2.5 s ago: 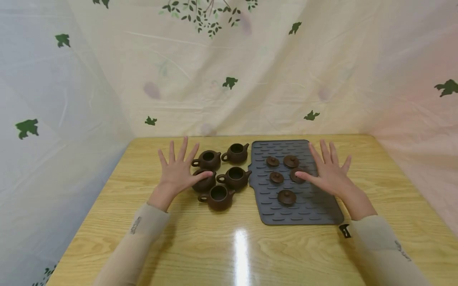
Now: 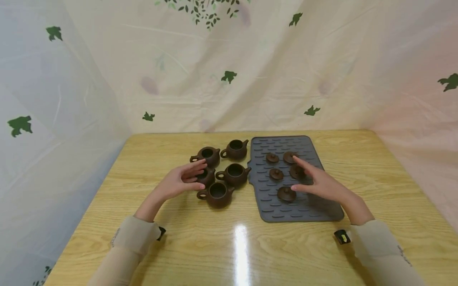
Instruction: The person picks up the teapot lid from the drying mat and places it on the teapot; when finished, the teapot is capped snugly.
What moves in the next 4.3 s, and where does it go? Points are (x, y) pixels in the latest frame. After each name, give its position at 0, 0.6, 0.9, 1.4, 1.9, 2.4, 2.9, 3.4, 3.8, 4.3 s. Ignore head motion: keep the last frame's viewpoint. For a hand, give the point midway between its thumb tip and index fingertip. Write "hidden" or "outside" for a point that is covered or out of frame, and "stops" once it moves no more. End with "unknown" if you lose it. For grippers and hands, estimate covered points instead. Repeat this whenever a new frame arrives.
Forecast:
brown clay teapot lid: (286, 194) (286, 194) (286, 194) (286, 194) (286, 194) (287, 193) (286, 194) (286, 193) (283, 190) (277, 189)
left hand: (206, 172) (207, 179) (209, 183) (211, 187) (212, 190) (214, 192) stops
right hand: (294, 171) (294, 171) (293, 175) (291, 180) (289, 185) (287, 188) (286, 190) (286, 189) (283, 187) (278, 185)

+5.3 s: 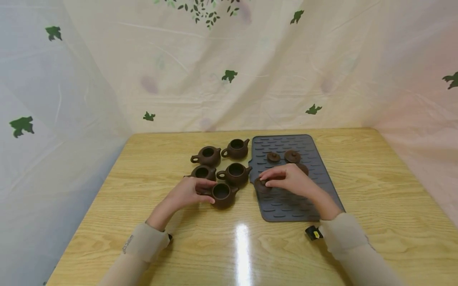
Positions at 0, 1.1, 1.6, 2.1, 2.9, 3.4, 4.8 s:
brown clay teapot lid: (263, 185) (240, 185) (232, 186) (226, 187) (221, 190) stops
right hand: (263, 182) (241, 182) (233, 183) (226, 184) (221, 186) stops

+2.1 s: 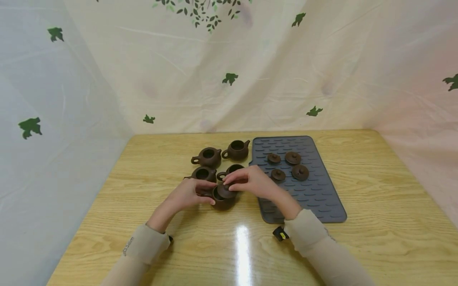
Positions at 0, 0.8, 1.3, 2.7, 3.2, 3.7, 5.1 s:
left hand: (217, 193) (217, 193) (217, 193) (214, 186) (207, 176) (204, 171) (203, 175)

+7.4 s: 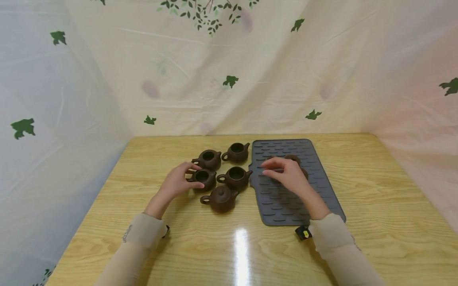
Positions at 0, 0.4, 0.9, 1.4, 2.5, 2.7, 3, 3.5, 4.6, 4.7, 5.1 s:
small brown clay teapot lid: (277, 177) (277, 177) (277, 177) (278, 177) (271, 174) (268, 174) (265, 173) (260, 172) (239, 166) (237, 166) (227, 167)
right hand: (263, 168) (272, 165) (276, 171) (277, 174) (271, 172) (269, 171) (266, 171) (260, 170) (240, 164) (238, 164) (228, 165)

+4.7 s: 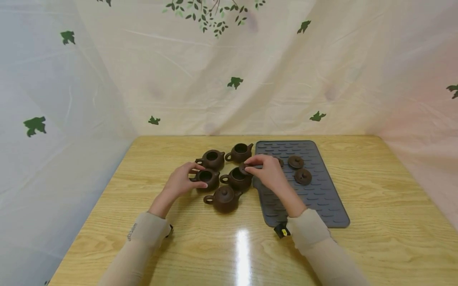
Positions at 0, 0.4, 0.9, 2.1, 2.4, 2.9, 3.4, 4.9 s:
small brown clay teapot lid: (245, 168) (236, 170) (219, 171) (204, 175) stops
left hand: (207, 177) (207, 177) (207, 177) (205, 177) (205, 176) (205, 177) (205, 178) (215, 172)
right hand: (246, 166) (235, 167) (218, 169) (204, 172) (204, 173) (203, 174) (204, 174) (226, 171)

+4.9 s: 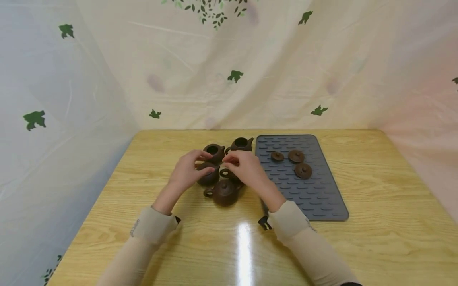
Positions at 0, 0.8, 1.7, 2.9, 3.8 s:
left hand: (214, 163) (224, 165) (232, 167) (236, 166) unknown
right hand: (224, 163) (250, 157) (280, 154) (304, 159) (303, 168)

